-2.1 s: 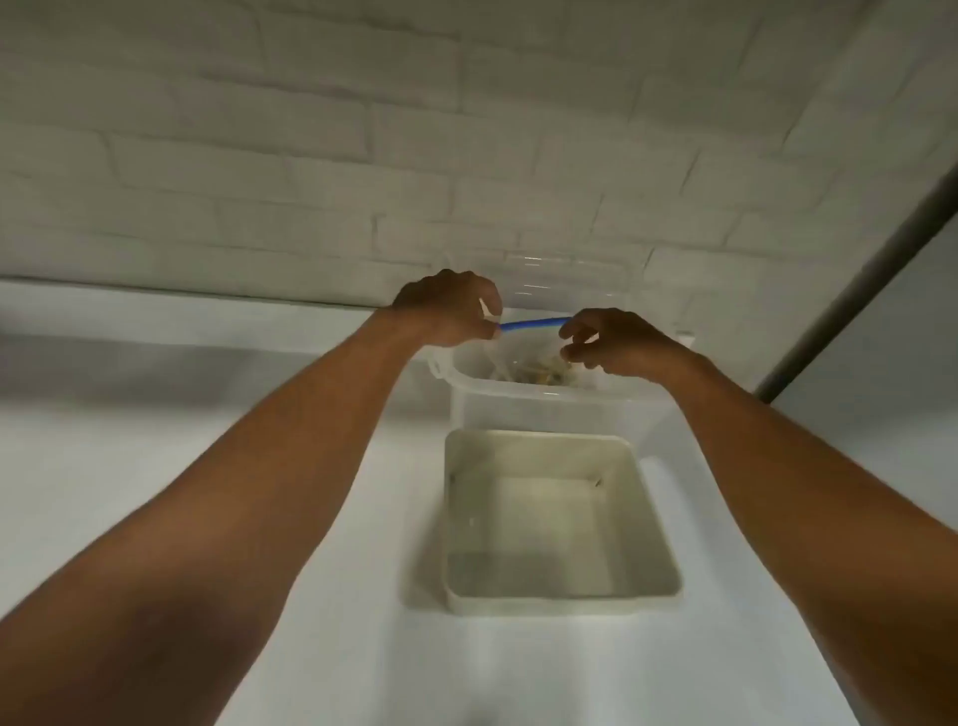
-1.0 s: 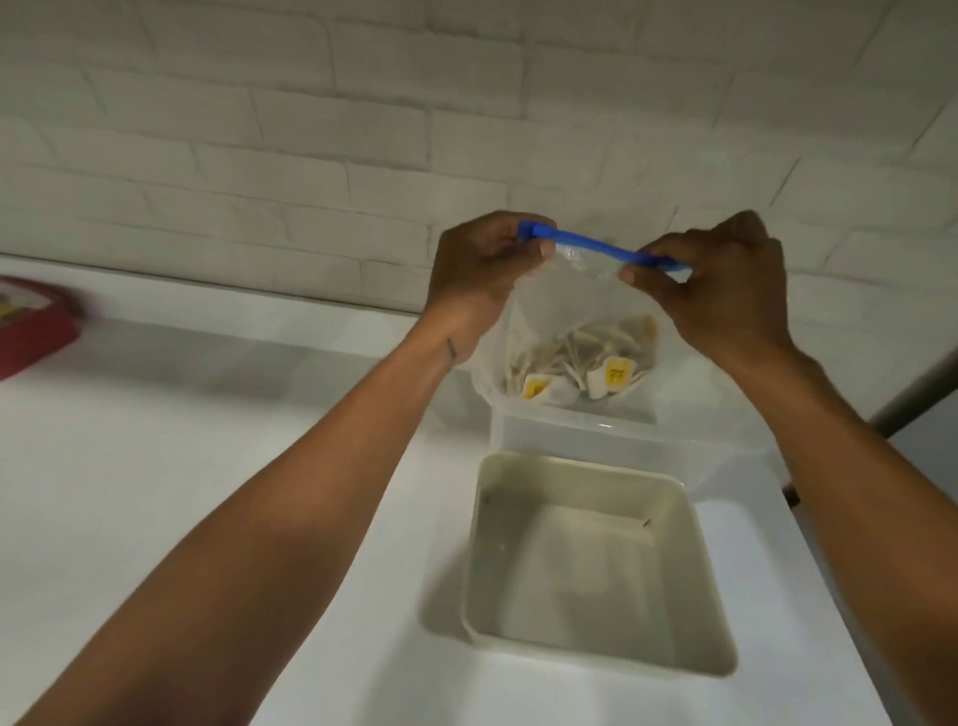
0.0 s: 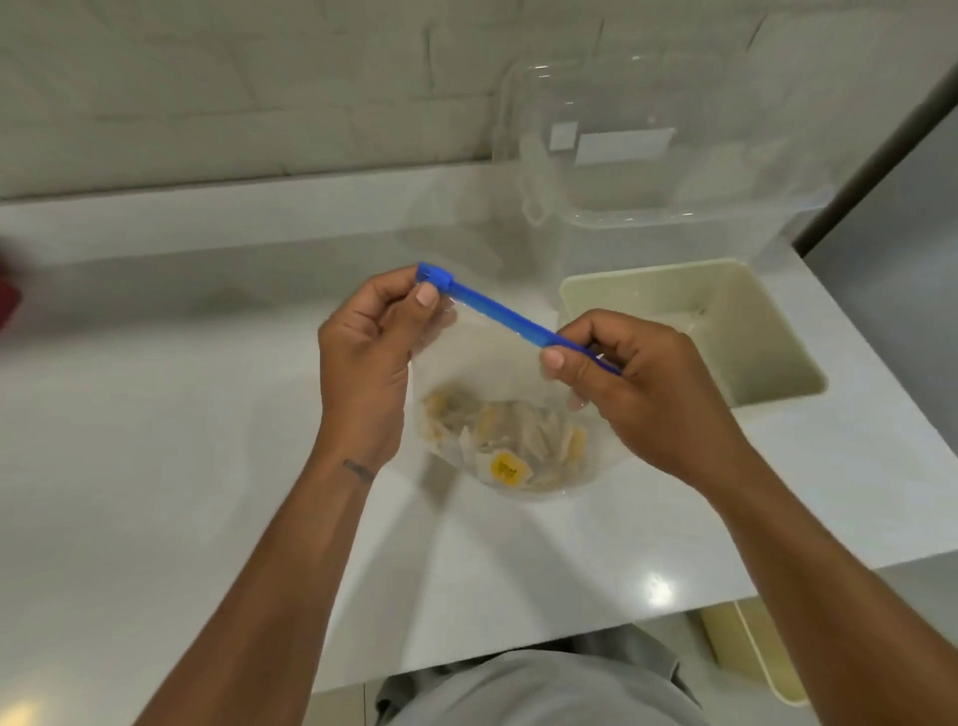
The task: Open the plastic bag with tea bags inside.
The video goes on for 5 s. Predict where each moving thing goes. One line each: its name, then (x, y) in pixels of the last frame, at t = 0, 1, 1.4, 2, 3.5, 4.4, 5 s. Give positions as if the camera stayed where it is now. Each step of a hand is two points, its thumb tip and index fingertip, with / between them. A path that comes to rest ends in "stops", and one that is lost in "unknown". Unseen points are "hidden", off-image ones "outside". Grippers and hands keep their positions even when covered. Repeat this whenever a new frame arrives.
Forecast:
clear zip bag with blue seal: (506, 404) (501, 374) (510, 380) (509, 373) (509, 383) (503, 374) (506, 355)
left hand: (442, 303)/(439, 281) (469, 248)/(479, 248) (479, 252)/(493, 254) (499, 234)/(508, 251) (510, 314)/(500, 326) (472, 322)/(448, 323) (470, 268)/(475, 275)
right hand: (545, 355)/(555, 366) (475, 234)/(496, 245) (474, 236)/(496, 260) (504, 272)/(524, 295) (510, 329)/(510, 334) (527, 303)/(537, 307) (535, 272)/(537, 280)

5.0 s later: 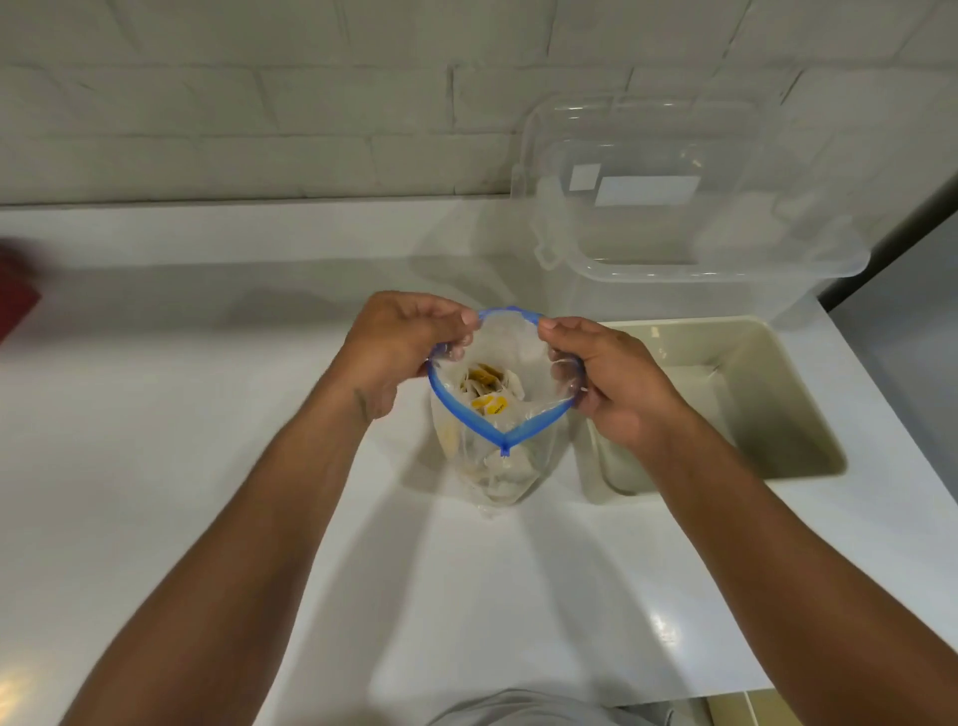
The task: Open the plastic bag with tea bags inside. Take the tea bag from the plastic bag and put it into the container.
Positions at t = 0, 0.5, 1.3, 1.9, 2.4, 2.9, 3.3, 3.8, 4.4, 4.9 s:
clear zip bag with blue seal: (501, 407) (496, 407) (491, 428) (484, 450) (492, 448) (496, 445) (483, 450) (490, 449) (473, 441) (476, 454)
left hand: (471, 314)/(476, 322) (471, 315)/(417, 325) (423, 386)/(433, 390) (425, 397)/(442, 427) (472, 418)/(445, 373) (469, 366)/(479, 378) (458, 363)/(466, 385) (442, 434)/(441, 441) (426, 446)/(454, 432) (448, 423)/(427, 394)
right hand: (538, 324)/(540, 332) (541, 345)/(579, 359) (562, 379)/(552, 376) (541, 394)/(564, 429) (507, 391)/(527, 370) (514, 349)/(505, 374) (490, 366)/(502, 383) (526, 414)/(544, 417) (519, 429)/(495, 420) (500, 412)/(520, 402)

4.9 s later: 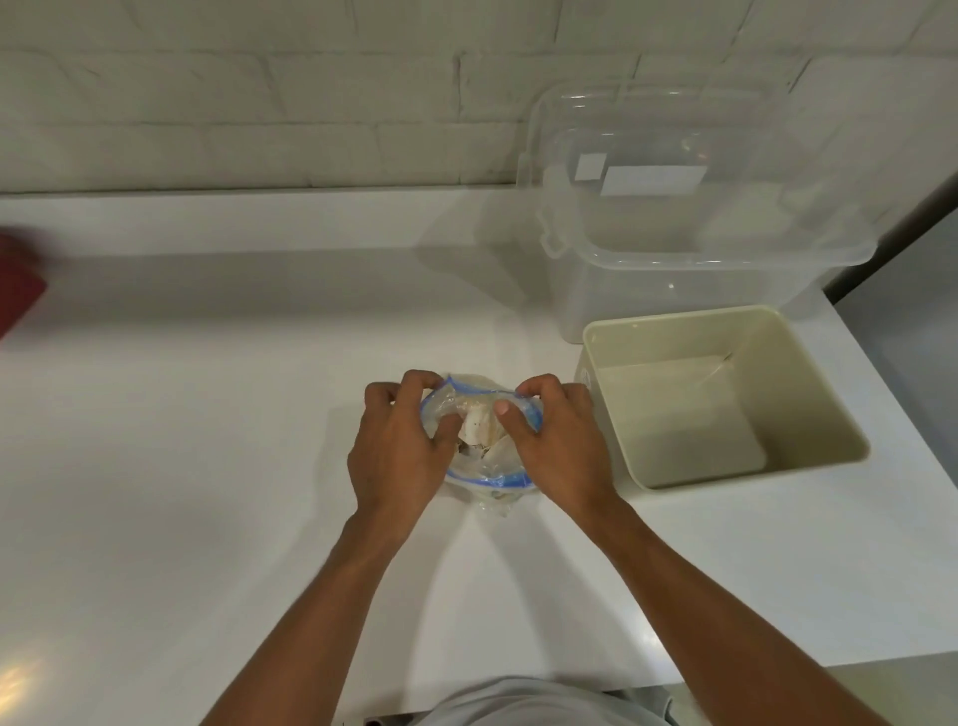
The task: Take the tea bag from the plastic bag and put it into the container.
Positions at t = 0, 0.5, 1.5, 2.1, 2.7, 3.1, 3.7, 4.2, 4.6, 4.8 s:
clear zip bag with blue seal: (484, 439) (496, 436) stops
white tea bag: hidden hidden hidden hidden hidden (479, 400) (471, 352) (546, 350) (650, 379) (637, 358)
white tea bag: hidden hidden hidden hidden hidden (515, 399) (547, 419) (578, 360) (689, 377) (694, 385)
left hand: (454, 410)/(433, 381) (469, 373)/(473, 379) (481, 410)/(508, 358) (466, 445)/(497, 370) (484, 425)/(495, 415) (471, 379)/(470, 374) (472, 328)/(469, 331) (543, 324)/(546, 323) (645, 350)/(645, 354) (629, 336)/(630, 340)
right hand: (506, 399)/(525, 390) (529, 356)/(505, 391) (520, 445)/(531, 405) (532, 453)/(552, 412) (510, 401)/(497, 399) (531, 381)/(531, 377) (525, 387)/(517, 370) (579, 341)/(580, 332) (697, 366)/(699, 361) (700, 369)/(702, 367)

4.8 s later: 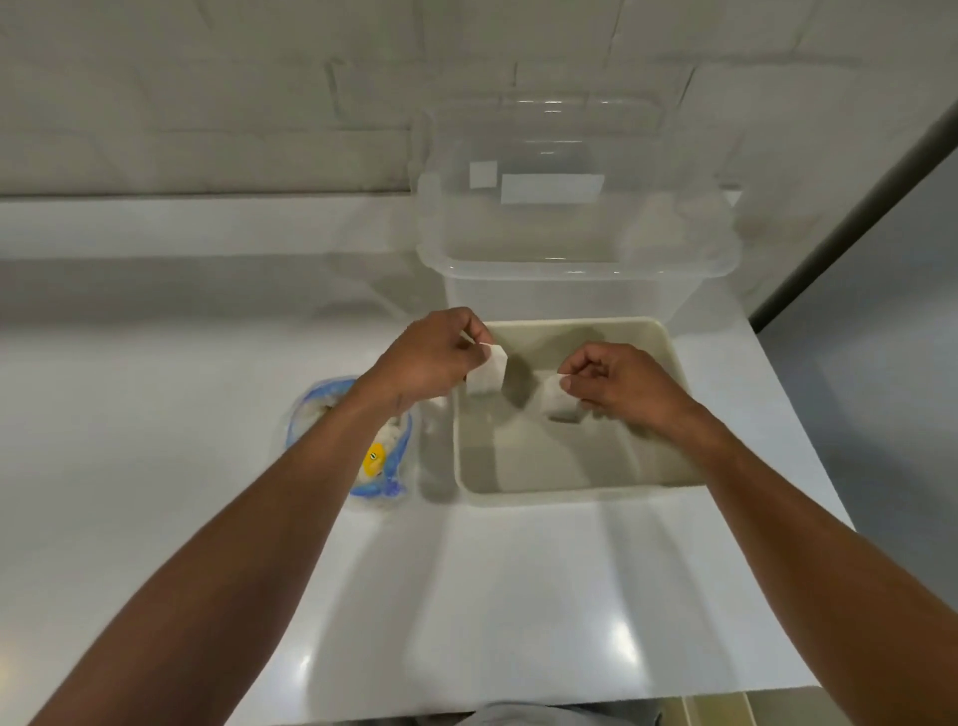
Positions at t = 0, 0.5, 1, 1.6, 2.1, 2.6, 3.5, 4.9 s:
white tea bag: (486, 370) (523, 359) (516, 371) hidden hidden (499, 361) stops
white tea bag: (561, 398) (592, 423) (546, 363) (554, 391) (542, 378) (530, 366) stops
left hand: (485, 347)/(485, 351) (527, 336)/(527, 338) (509, 342)/(523, 348) (500, 348)/(509, 358) (502, 344)/(512, 353) (497, 342)/(496, 345) (372, 385)/(374, 376) (359, 407)/(349, 411)
right hand: (565, 382)/(565, 380) (593, 407)/(598, 407) (557, 364)/(555, 360) (570, 371)/(569, 370) (559, 350)/(555, 344) (534, 412)/(522, 411) (461, 366)/(455, 366) (385, 389)/(387, 391)

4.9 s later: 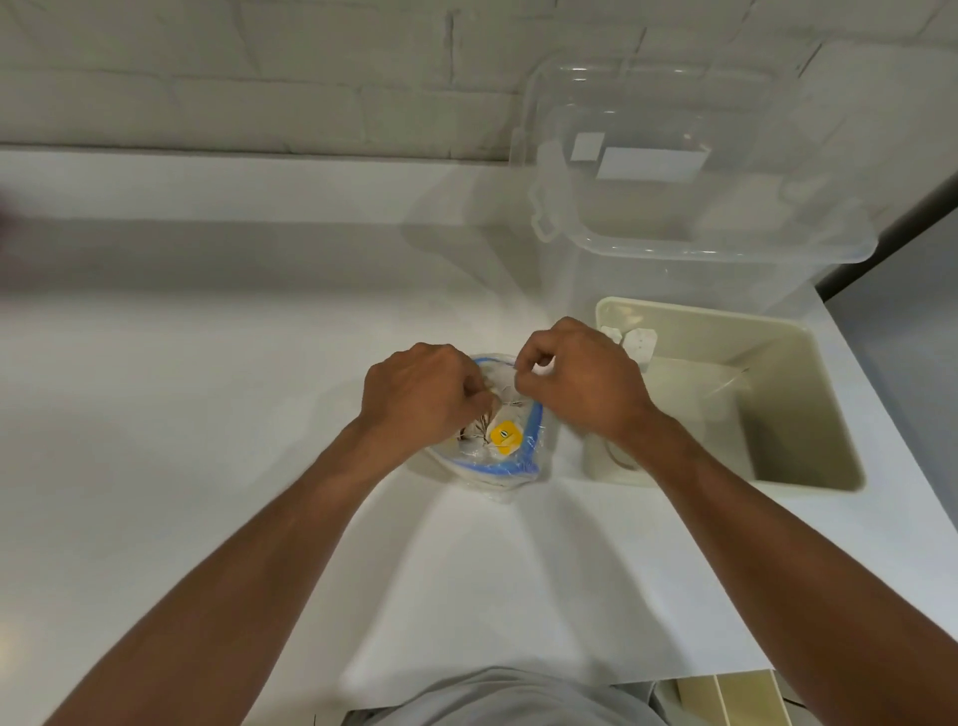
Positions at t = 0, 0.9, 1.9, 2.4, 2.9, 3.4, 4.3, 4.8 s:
tea bag with yellow tag: hidden (483, 394) (475, 367) (547, 344) (691, 352) (672, 369) (688, 354) (667, 348)
white tea bag: hidden (520, 376) (510, 350) (615, 344) (735, 372) (697, 373) (704, 359) (696, 356)
left hand: (489, 387)/(472, 391) (475, 385)/(469, 377) (473, 337)/(489, 320) (563, 326)/(583, 318) (689, 326)/(705, 332) (674, 342)/(684, 346) (679, 349)/(677, 340) (662, 388)/(661, 362)
right hand: (521, 368)/(522, 371) (531, 372)/(521, 368) (511, 353)/(510, 350) (636, 344)/(641, 338) (764, 378)/(752, 367) (725, 365)/(714, 361) (713, 373)/(725, 348) (702, 376)/(702, 372)

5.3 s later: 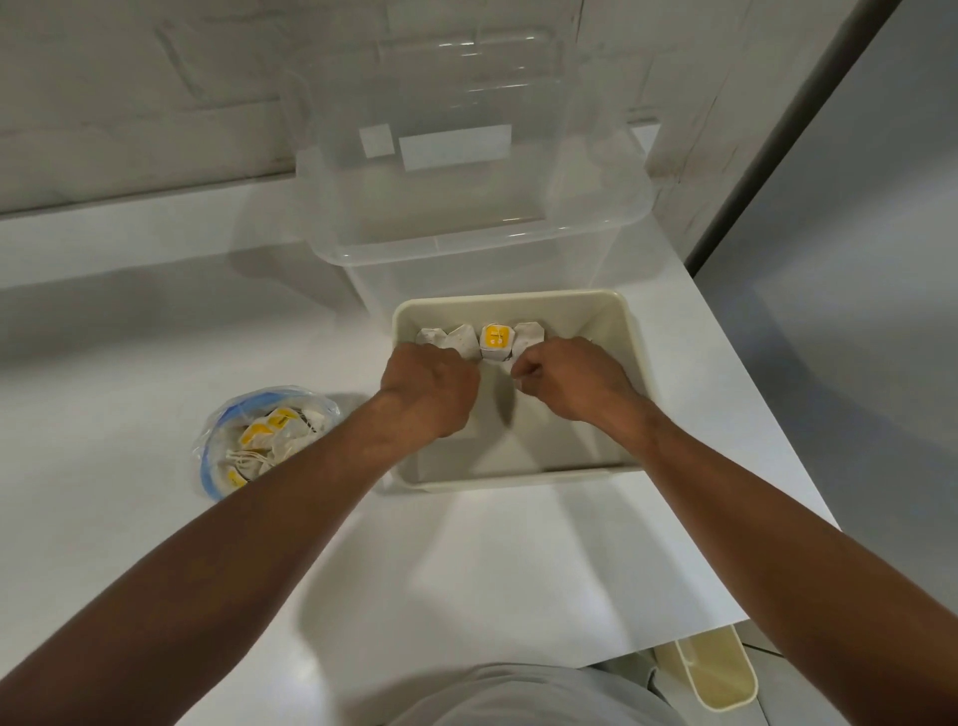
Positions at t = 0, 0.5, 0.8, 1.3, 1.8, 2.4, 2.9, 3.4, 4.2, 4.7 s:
white tea bag: hidden hidden hidden hidden hidden (301, 400) (304, 412) (301, 412) (310, 408) (552, 374)
white tea bag: hidden hidden hidden hidden hidden hidden (278, 451) (235, 412) (269, 395) (468, 369)
left hand: (455, 375)/(452, 374) (461, 372)/(457, 364) (466, 372)/(455, 348) (285, 394)/(291, 379) (259, 437)/(256, 438) (293, 435)/(298, 430) (268, 448)/(277, 427) (221, 406)/(243, 396) (276, 391)/(285, 375) (474, 354)/(493, 355)
right hand: (519, 377)/(516, 377) (512, 380)/(507, 374) (485, 366)/(484, 364) (353, 395)/(351, 387) (302, 434)/(297, 423) (306, 397)/(305, 396) (313, 403)/(311, 402) (304, 400)/(304, 395) (319, 399)/(322, 395) (568, 362)/(561, 358)

